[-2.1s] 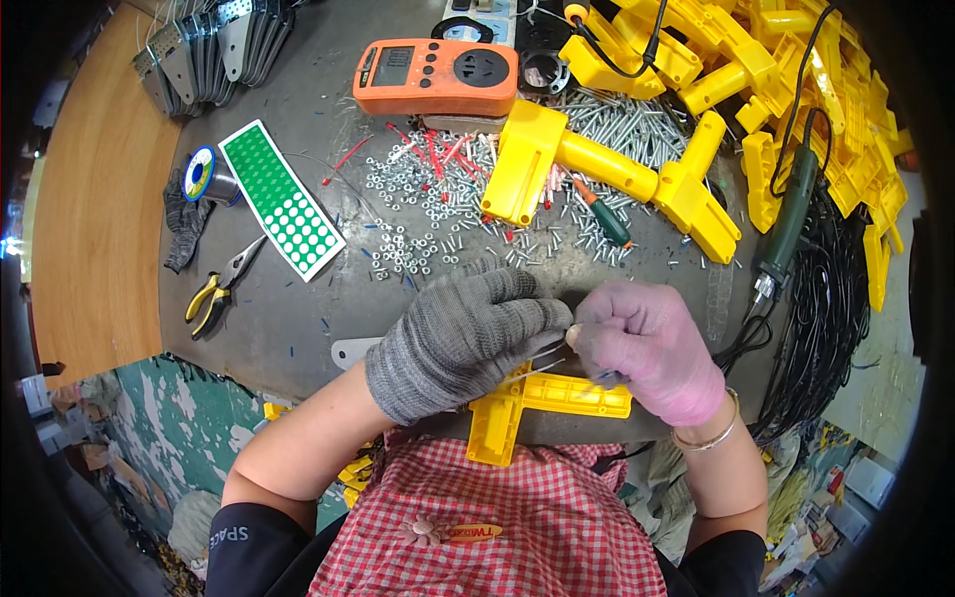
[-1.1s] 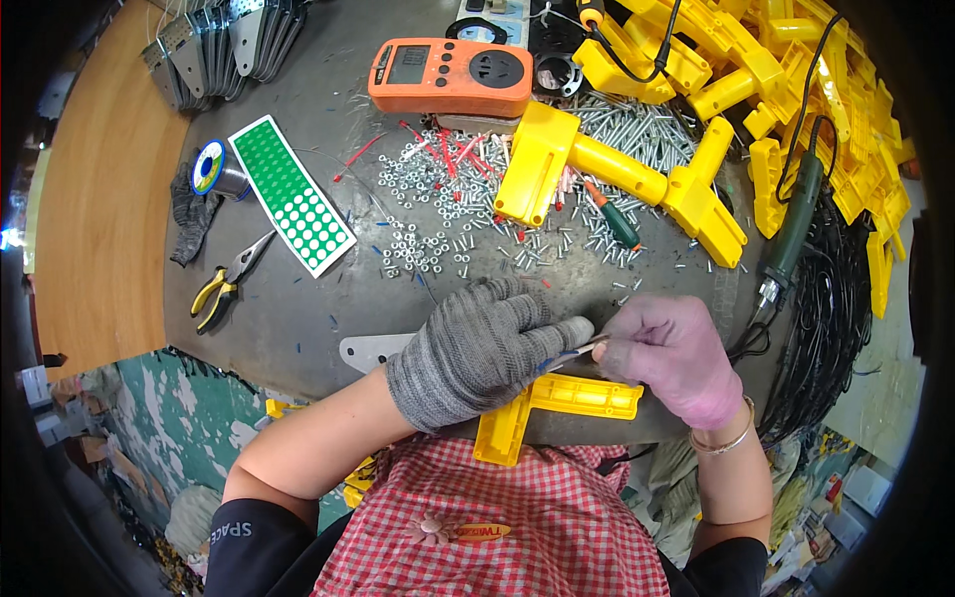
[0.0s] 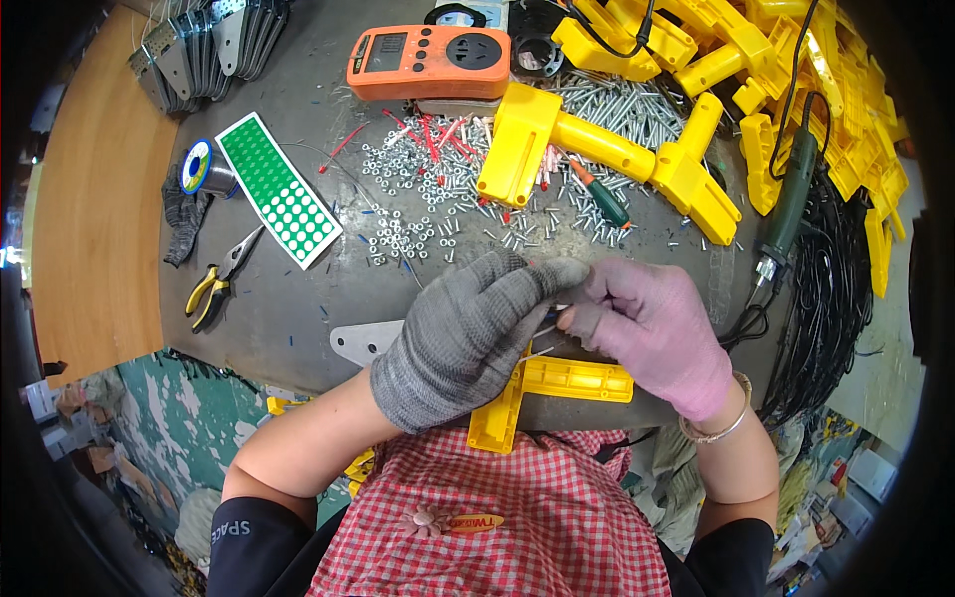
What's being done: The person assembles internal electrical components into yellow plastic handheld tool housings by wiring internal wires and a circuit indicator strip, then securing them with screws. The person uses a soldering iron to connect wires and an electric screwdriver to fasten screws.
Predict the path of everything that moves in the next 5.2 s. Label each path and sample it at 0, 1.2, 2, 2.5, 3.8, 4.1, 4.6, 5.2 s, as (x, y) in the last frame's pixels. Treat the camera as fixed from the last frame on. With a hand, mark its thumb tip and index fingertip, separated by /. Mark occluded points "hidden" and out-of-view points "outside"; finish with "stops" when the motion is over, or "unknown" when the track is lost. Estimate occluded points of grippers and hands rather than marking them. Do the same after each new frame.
yellow housing half with metal heating plate: (525, 376) (511, 360) (502, 362) (502, 362) (519, 351) (515, 346) (550, 363) (519, 364)
black power cord with plug: (745, 327) (712, 349) (738, 334) (738, 334) (742, 339) (740, 336) (739, 338) (747, 338)
red indicator wire: (342, 146) (342, 146) (337, 150) (586, 283) (543, 324) (538, 324) (545, 311) (541, 312)
left hand: (531, 306)/(566, 268) (485, 433)/(484, 389) (315, 166)/(302, 165) (555, 309)/(552, 267) (528, 357)/(520, 326) (547, 353)/(542, 314) (530, 329)/(522, 312) (526, 329)/(518, 314)
right hand: (577, 317)/(575, 316) (567, 302)/(565, 292) (618, 281)/(611, 283) (582, 293)/(578, 273) (558, 316)/(561, 311) (559, 315)/(562, 309) (589, 299)/(579, 303) (600, 285)/(580, 294)

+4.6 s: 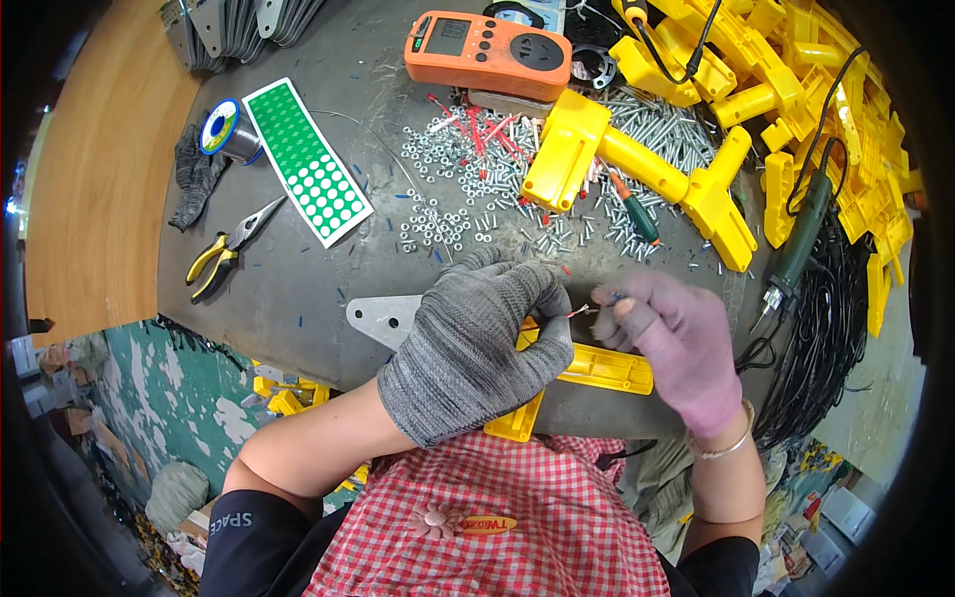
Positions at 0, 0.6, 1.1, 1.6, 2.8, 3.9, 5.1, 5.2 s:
yellow housing half with metal heating plate: (575, 366) (545, 365) (547, 371) (527, 410) (536, 393) (561, 366) (553, 353) (553, 351)
black power cord with plug: (754, 355) (759, 355) (750, 353) (739, 363) (753, 354) (749, 364) (731, 379) (730, 378)
left hand: (561, 331)/(554, 313) (558, 330)/(549, 314) (553, 329)/(550, 316) (561, 342)/(555, 311) (555, 331)/(558, 317) (519, 410)/(549, 383) (531, 391)/(552, 378) (533, 396)/(556, 384)
right hand: (620, 306)/(607, 309) (630, 294)/(607, 300) (594, 318)/(581, 310) (585, 340)/(587, 314) (591, 324)/(603, 325) (593, 321)/(597, 313) (589, 400)/(589, 389) (583, 402)/(590, 392)

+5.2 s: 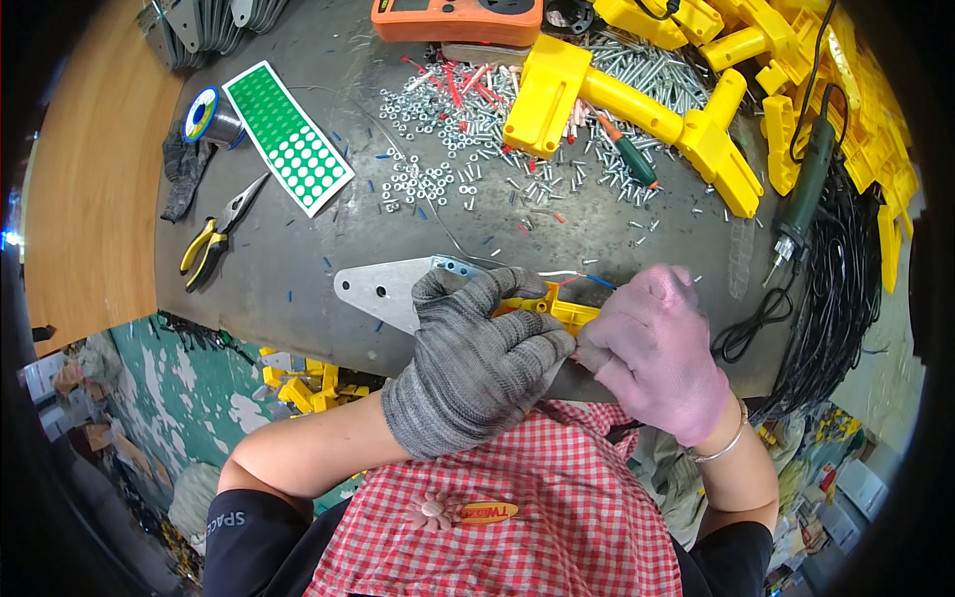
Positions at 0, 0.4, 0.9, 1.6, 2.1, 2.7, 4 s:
yellow housing half with metal heating plate: (552, 309) (558, 307) (537, 300) (535, 303) (536, 309) (527, 330) (576, 351)
black and orange soldering iron: outside outside outside outside outside outside (682, 156)
black power cord with plug: (746, 328) (747, 326) (750, 328) (750, 324) (750, 331) (772, 321) (772, 321)
left hand: (534, 359)/(556, 343) (542, 365)/(558, 343) (558, 366)/(555, 340) (551, 376)/(560, 344) (551, 379)/(557, 359) (504, 256)/(490, 233) (552, 316)/(539, 307)
right hand: (586, 362)/(594, 351) (593, 357)/(600, 344) (595, 342)/(595, 331) (601, 365)/(605, 354) (596, 371)/(603, 356) (614, 404)/(637, 390) (687, 125)/(676, 96)

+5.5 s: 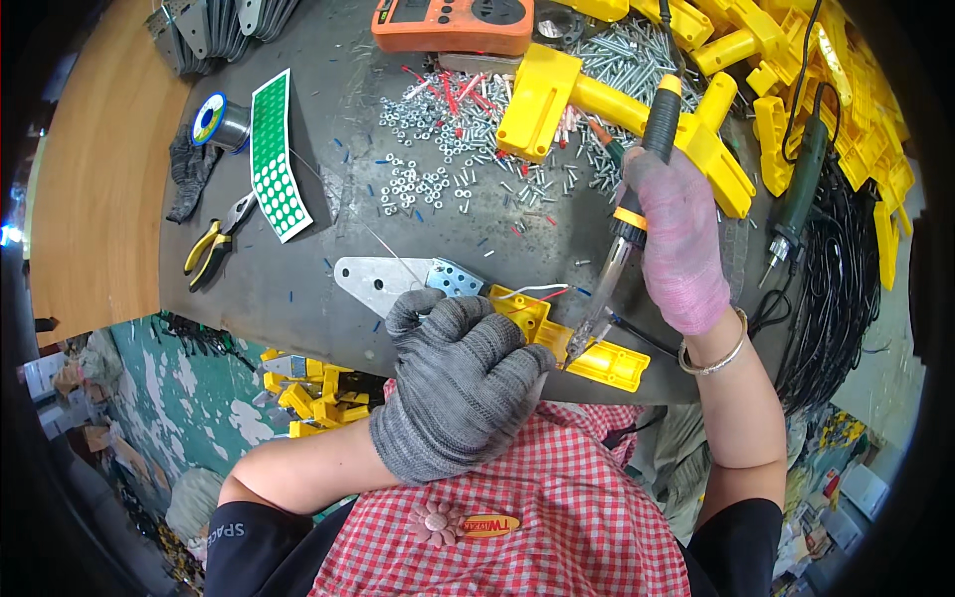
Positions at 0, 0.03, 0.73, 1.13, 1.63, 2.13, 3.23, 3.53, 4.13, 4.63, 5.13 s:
yellow housing half with metal heating plate: (534, 324) (534, 324) (529, 326) (513, 334) (505, 341) (534, 351) (537, 352) (545, 353) (522, 342) (521, 321) (552, 359)
black and orange soldering iron: (631, 216) (632, 216) (635, 218) (694, 187) outside outside stops
black power cord with plug: (764, 316) (764, 316) (764, 316) (764, 316) (764, 316) (777, 300) (744, 329) stops
left hand: (522, 378)/(542, 360) (523, 378)/(543, 360) (515, 369)/(534, 354) (455, 142)/(455, 127) (473, 358)/(468, 283) (527, 309)/(527, 284) (527, 336)/(536, 308) (529, 338)/(536, 307) (523, 349)/(530, 321) (516, 384)/(532, 368) (520, 383)/(529, 362)
right hand: (630, 162)/(621, 180) (629, 164)/(622, 181) (636, 173)/(631, 179) (720, 145)/(703, 138) outside (607, 310)/(614, 303) (582, 321)/(575, 315) (583, 332)/(575, 317) (576, 362)/(570, 350) (572, 367)/(568, 349) (580, 360)/(582, 352)

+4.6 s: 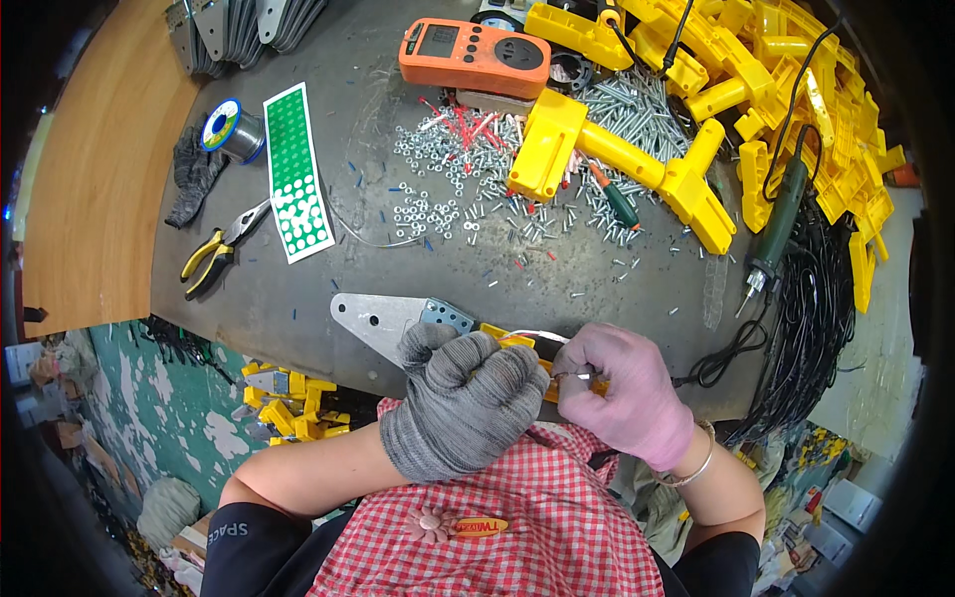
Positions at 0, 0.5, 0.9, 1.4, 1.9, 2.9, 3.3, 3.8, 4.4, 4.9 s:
yellow housing half with metal heating plate: (522, 346) (552, 381) (520, 359) (502, 353) (530, 363) (512, 357) (512, 357) (502, 366) (521, 375) (546, 363)
black power cord with plug: (719, 363) (718, 357) (719, 357) (712, 367) (712, 367) (712, 367) (712, 367) (712, 367) (743, 347) (732, 378)
green and orange screwdriver: (618, 200) (618, 200) (618, 200) (618, 200) (616, 198) hidden hidden hidden (638, 237) (638, 237)
left hand: (515, 405)/(532, 389) (519, 403)/(530, 383) (499, 400)/(515, 371) (484, 419)/(514, 387) (487, 417)/(514, 390) (552, 443)/(509, 396) (502, 397)/(437, 370) (477, 403)/(482, 301) (579, 317)/(575, 276) (526, 381)/(533, 361)
right hand: (567, 389)/(564, 372) (575, 382)/(577, 375) (578, 393)/(575, 380) (537, 372)/(531, 363) (618, 226)/(615, 197) (532, 420)/(538, 379) (578, 409)/(568, 376) (625, 311)/(607, 299) (661, 378)/(671, 361) (635, 389)/(641, 373)

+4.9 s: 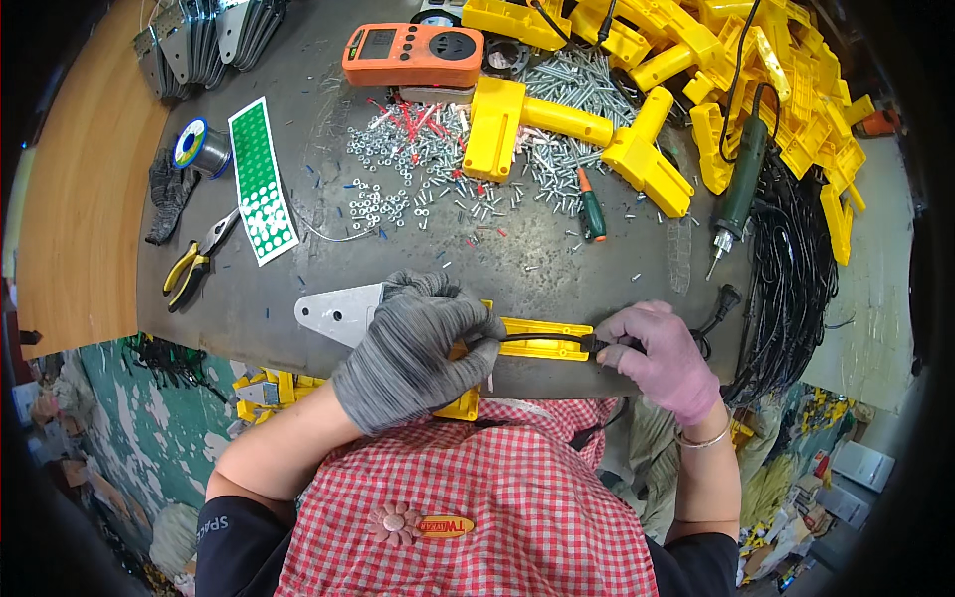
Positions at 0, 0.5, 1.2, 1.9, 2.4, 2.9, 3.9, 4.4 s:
yellow housing half with metal heating plate: (504, 337) (518, 323) (459, 304) (476, 319) (450, 304) (428, 320) (422, 329) (422, 329)
yellow housing cover half: (515, 119) (515, 119) (515, 119) (549, 161) (492, 350) (473, 339) stops
black power cord with plug: (701, 336) (707, 305) (656, 282) stops
left hand: (487, 357)/(491, 336) (492, 346)/(499, 325) (469, 403)/(480, 375) (471, 395)/(477, 372) (444, 414)/(468, 382) (453, 343)/(450, 283) (434, 246)/(424, 237) (426, 241)/(410, 224)
right hand: (603, 358)/(608, 342) (607, 332)/(603, 322) (474, 307)/(493, 304) (572, 186)/(587, 142) (522, 355)/(517, 311) (515, 322)/(539, 311) (532, 272)/(543, 262) (501, 221)/(508, 215)

